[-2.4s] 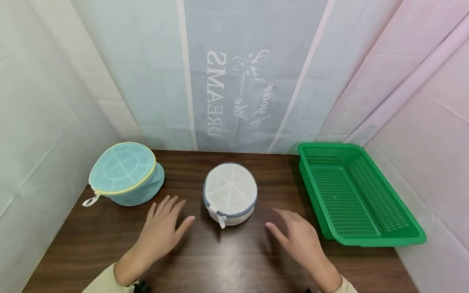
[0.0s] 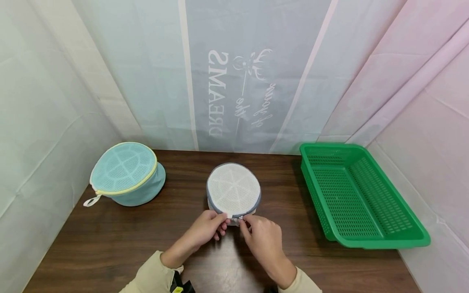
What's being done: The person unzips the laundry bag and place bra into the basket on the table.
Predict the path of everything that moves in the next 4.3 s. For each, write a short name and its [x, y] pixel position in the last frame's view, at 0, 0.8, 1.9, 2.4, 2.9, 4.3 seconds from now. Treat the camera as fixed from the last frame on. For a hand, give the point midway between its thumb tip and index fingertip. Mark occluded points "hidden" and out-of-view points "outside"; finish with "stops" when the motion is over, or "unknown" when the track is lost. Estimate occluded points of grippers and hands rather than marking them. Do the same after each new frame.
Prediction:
right hand: [244, 225] [246, 225] [246, 231] [247, 230] [253, 229] [270, 221]

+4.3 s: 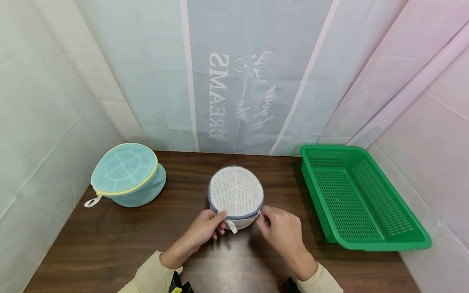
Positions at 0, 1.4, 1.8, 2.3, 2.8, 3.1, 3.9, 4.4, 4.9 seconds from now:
right hand: [270, 223] [277, 212] [278, 209] [279, 210] [278, 211] [278, 212] [275, 218] [273, 222] [270, 227]

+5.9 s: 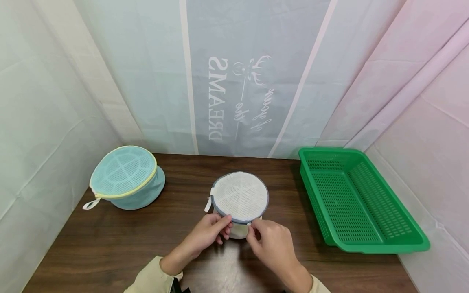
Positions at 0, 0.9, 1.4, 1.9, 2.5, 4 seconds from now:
right hand: [258, 236] [246, 238] [245, 238] [246, 237] [248, 236] [260, 235]

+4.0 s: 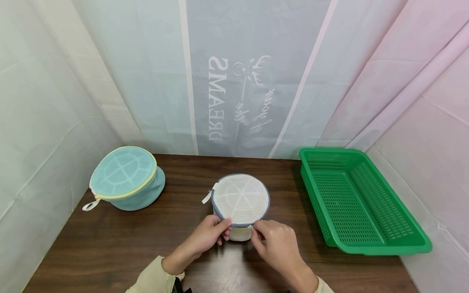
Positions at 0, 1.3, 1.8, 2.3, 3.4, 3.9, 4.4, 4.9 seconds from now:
left hand: [234, 229] [233, 230] [233, 230] [233, 230] [229, 223] stops
right hand: [260, 237] [277, 228] [279, 223] [281, 218] [281, 217] [281, 220] [278, 224] [275, 227]

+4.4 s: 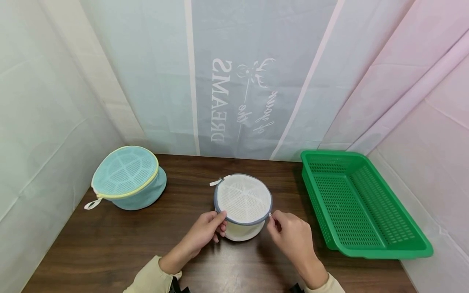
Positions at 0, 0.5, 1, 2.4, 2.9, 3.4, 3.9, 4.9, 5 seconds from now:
left hand: [229, 221] [230, 222] [232, 224] [240, 232] [239, 234] [239, 232] [238, 230] [240, 235] [239, 235]
right hand: [279, 226] [276, 229] [271, 232] [254, 239] [252, 238] [251, 239] [252, 239] [260, 238] [263, 237]

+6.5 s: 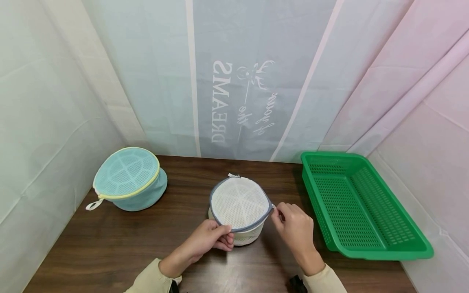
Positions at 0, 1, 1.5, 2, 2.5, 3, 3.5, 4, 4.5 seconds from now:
left hand: [236, 236] [235, 229] [236, 230] [235, 225] [235, 227] [239, 229] [241, 230] [242, 232] [241, 234]
right hand: [283, 215] [280, 218] [276, 224] [273, 231] [269, 233] [263, 233] [258, 236] stops

